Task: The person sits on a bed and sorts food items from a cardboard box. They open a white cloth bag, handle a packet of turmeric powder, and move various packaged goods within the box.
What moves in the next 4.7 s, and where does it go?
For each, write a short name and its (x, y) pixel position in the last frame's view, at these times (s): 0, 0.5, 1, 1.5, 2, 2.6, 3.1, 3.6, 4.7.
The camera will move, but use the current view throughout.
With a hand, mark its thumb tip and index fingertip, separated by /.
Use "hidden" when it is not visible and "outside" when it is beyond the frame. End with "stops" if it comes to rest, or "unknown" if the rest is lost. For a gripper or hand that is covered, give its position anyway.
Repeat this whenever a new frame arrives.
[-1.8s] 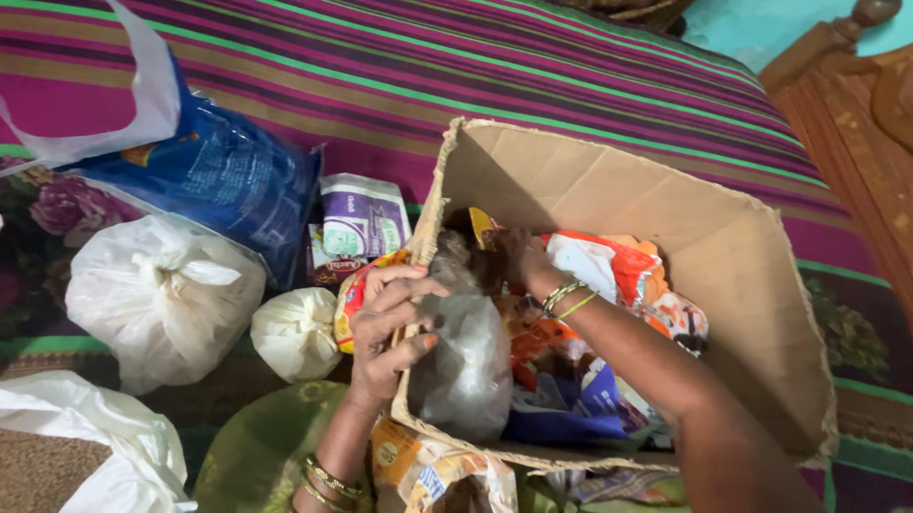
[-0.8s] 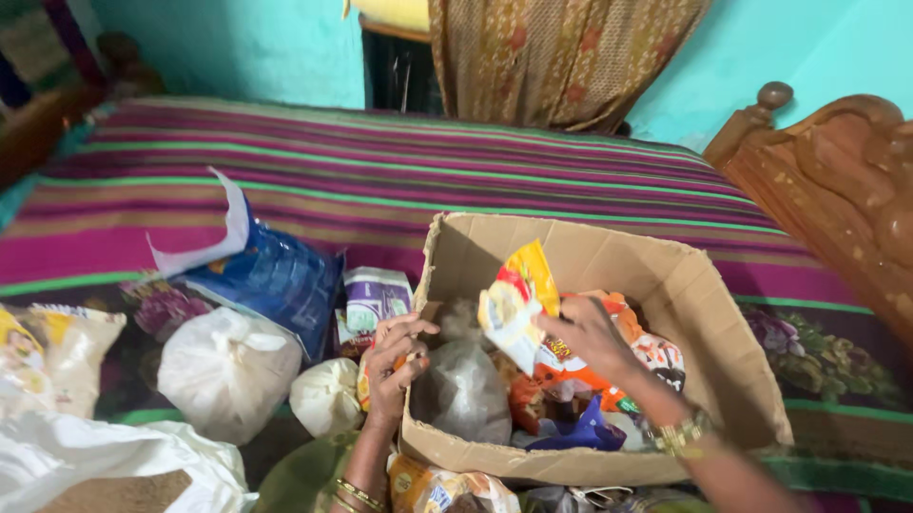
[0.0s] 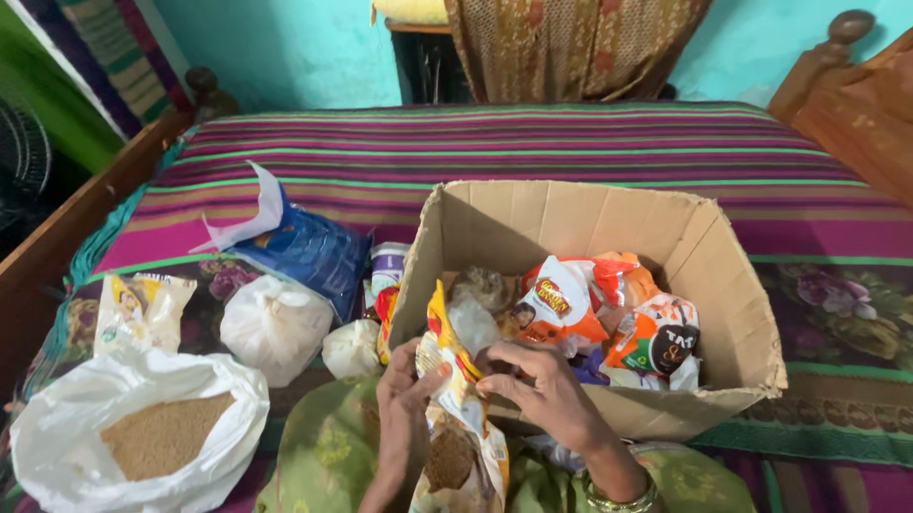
yellow turmeric powder packet: (451, 359) (473, 361) (512, 364) (533, 364) (547, 356) (528, 379) (455, 370) (460, 377) (506, 357)
left hand: (444, 370)/(436, 340) (471, 382)/(456, 351) (481, 395)/(464, 371) (464, 389)/(464, 378) (462, 385)/(461, 387) (568, 461)/(489, 380) (449, 413)/(437, 364) (419, 376)/(440, 374) (428, 373)/(450, 371)
right hand: (483, 382)/(494, 373) (488, 369)/(503, 358) (550, 348)/(552, 337) (567, 342)/(568, 327) (608, 332)/(614, 316) (551, 379)/(550, 360) (537, 363)/(531, 334) (484, 403)/(479, 389) (526, 367)/(528, 355)

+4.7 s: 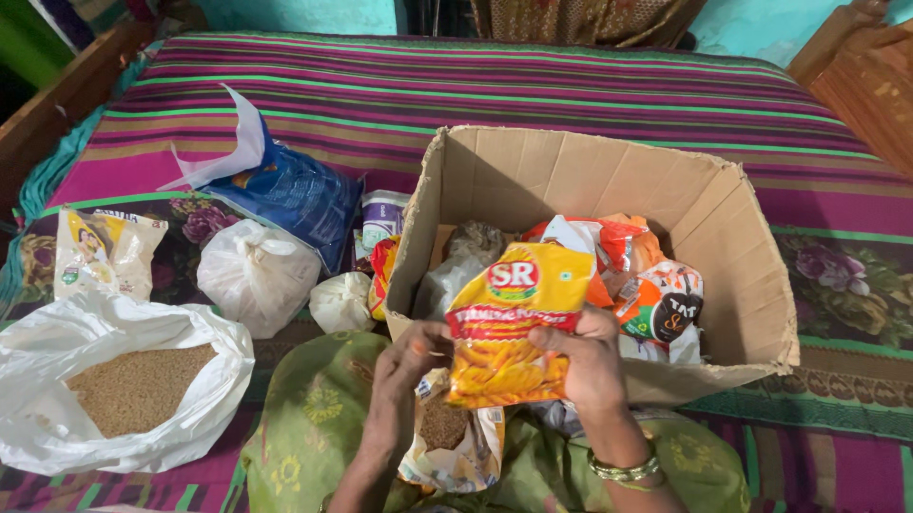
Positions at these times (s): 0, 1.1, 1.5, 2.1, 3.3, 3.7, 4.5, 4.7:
yellow turmeric powder packet: (514, 325) (482, 329) (451, 307) (460, 305) (482, 354) (483, 380) (496, 382) (482, 385)
left hand: (431, 341)/(453, 338) (482, 372)/(469, 335) (455, 355)/(442, 327) (472, 373)/(446, 321) (463, 364)/(452, 364) (456, 360)/(454, 364) (468, 361)/(462, 355) (465, 361)/(455, 359)
right hand: (533, 336)/(535, 323) (515, 334)/(506, 334) (503, 358)/(500, 336) (501, 356)/(505, 333) (515, 340)/(512, 335) (508, 342)/(502, 341) (513, 344)/(517, 344) (506, 349)/(508, 348)

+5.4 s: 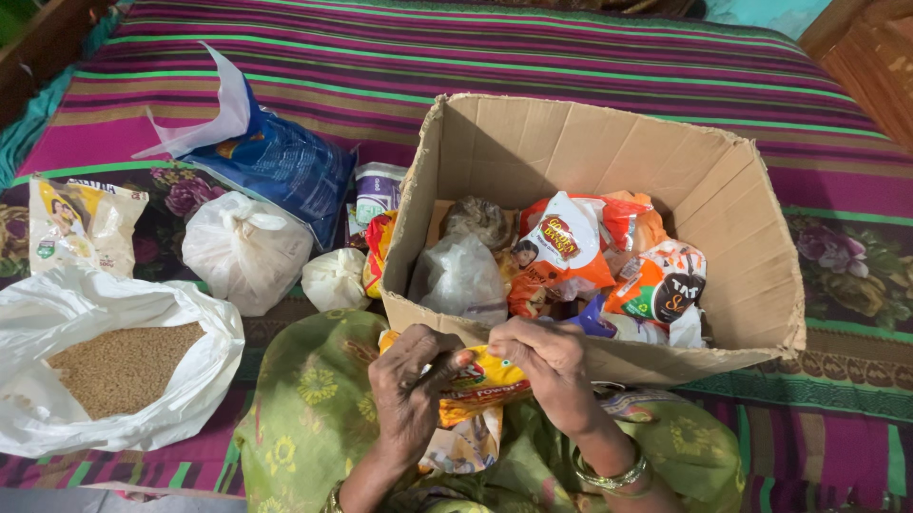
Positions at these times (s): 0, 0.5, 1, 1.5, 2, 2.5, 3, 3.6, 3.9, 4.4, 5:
yellow turmeric powder packet: (481, 382) (486, 429) (449, 464) (496, 337) (482, 338) (499, 354) (486, 346) (464, 335) (461, 340) (465, 343) (462, 308)
left hand: (468, 357)/(458, 348) (457, 420)/(451, 404) (434, 421)/(445, 415) (497, 379)/(484, 322) (490, 367)/(486, 341) (507, 379)/(504, 354) (491, 373)/(486, 343) (474, 354)/(470, 333) (406, 324)/(436, 330) (402, 314)/(435, 329) (457, 351)/(460, 330)
right hand: (495, 338)/(497, 342) (496, 355)/(477, 333) (469, 419)/(452, 401) (534, 329)/(539, 319) (533, 321)/(532, 305) (536, 316)/(541, 306) (538, 314)/(542, 305) (514, 323)/(544, 334) (520, 322)/(546, 335) (511, 318)/(532, 334) (520, 322)/(506, 324)

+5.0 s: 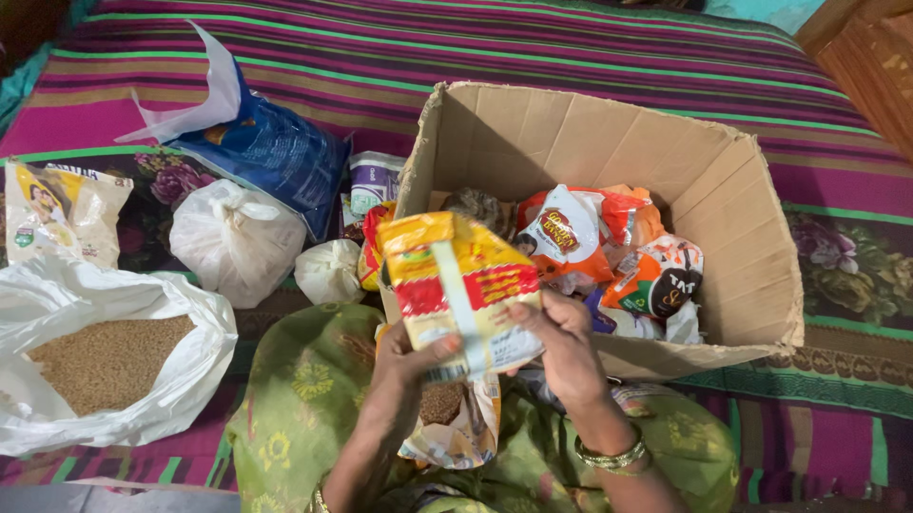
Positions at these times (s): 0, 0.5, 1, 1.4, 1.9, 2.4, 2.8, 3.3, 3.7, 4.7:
yellow turmeric powder packet: (459, 295) (472, 300) (476, 302) (469, 298) (461, 290) (448, 279) (456, 264) (411, 281) (374, 280) (477, 307)
left hand: (454, 338)/(457, 317) (478, 367)/(478, 362) (484, 366)/(479, 367) (479, 358)/(474, 354) (472, 348)/(469, 347) (454, 342)/(450, 336) (455, 324)/(413, 266) (348, 318)/(424, 280) (274, 319)/(427, 255) (397, 313)/(503, 290)
right hand: (519, 309)/(504, 311) (530, 305)/(519, 311) (529, 299)/(522, 304) (527, 289)/(528, 305) (525, 287)/(527, 294) (502, 329)/(505, 290) (484, 341)/(496, 308) (443, 388)/(435, 348) (422, 416)/(398, 381) (533, 312)/(522, 287)

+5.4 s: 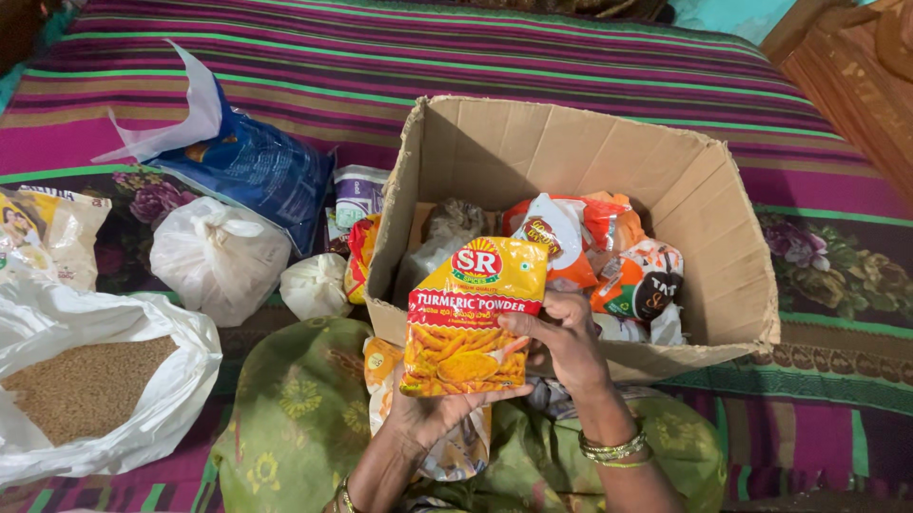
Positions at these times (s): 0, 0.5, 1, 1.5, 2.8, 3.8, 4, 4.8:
yellow turmeric powder packet: (472, 318) (471, 319) (473, 322) (475, 321) (473, 346) (434, 298) (365, 273) (257, 298)
open cardboard box: (571, 239) (571, 239) (571, 239) (571, 239) (571, 239) (551, 251) (556, 253) (551, 244)
left hand: (410, 335)/(481, 317) (417, 331)/(481, 320) (415, 341)/(474, 330) (419, 346)/(470, 334) (407, 333)/(466, 331) (413, 342)/(410, 330) (344, 323)/(345, 323) (257, 304)/(226, 284)
right hand: (506, 320)/(503, 315) (503, 321)/(503, 319) (501, 323)/(500, 322) (502, 324)/(501, 318) (502, 334)/(498, 322) (489, 336)/(496, 331) (486, 340)/(493, 331) (483, 337)/(488, 327)

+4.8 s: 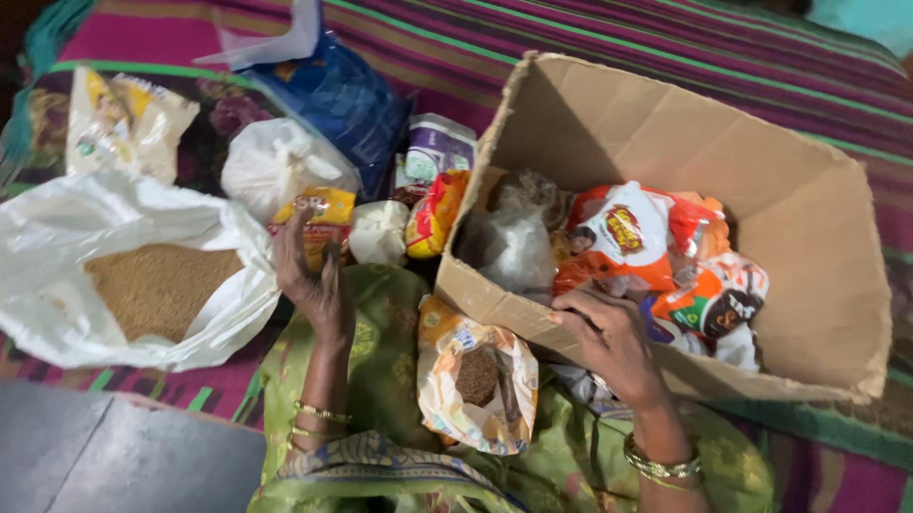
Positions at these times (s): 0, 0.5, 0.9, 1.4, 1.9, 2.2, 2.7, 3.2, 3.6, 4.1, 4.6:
yellow turmeric powder packet: (317, 225) (308, 246) stops
open cardboard box: (663, 235) (675, 226) (667, 215) (647, 207) (630, 210) (632, 202) (625, 189) (611, 182) (599, 182) (606, 182) (630, 188)
blue and white packet: (665, 326) (665, 326) (665, 326) (665, 326) (665, 326) (665, 326) (665, 326) (665, 326) (632, 319) (607, 304) (603, 320)
left hand: (333, 233)/(307, 206) (491, 283)/(488, 250) (485, 280)/(480, 277) (479, 291)/(471, 290) (480, 300)/(472, 296) (485, 299)/(472, 294) (476, 301)/(468, 285) (470, 308)/(457, 293) (469, 295)/(459, 291) (475, 308)/(458, 291) (476, 304)/(468, 288)
right hand: (555, 316)/(561, 307) (556, 320)/(558, 312) (554, 318)/(554, 317) (549, 315)/(555, 314) (552, 278)/(560, 260) (511, 279)/(495, 231) (543, 241)/(530, 206) (555, 274)/(564, 266) (577, 357)/(560, 349) (595, 261)/(598, 268) (578, 286)/(582, 288)

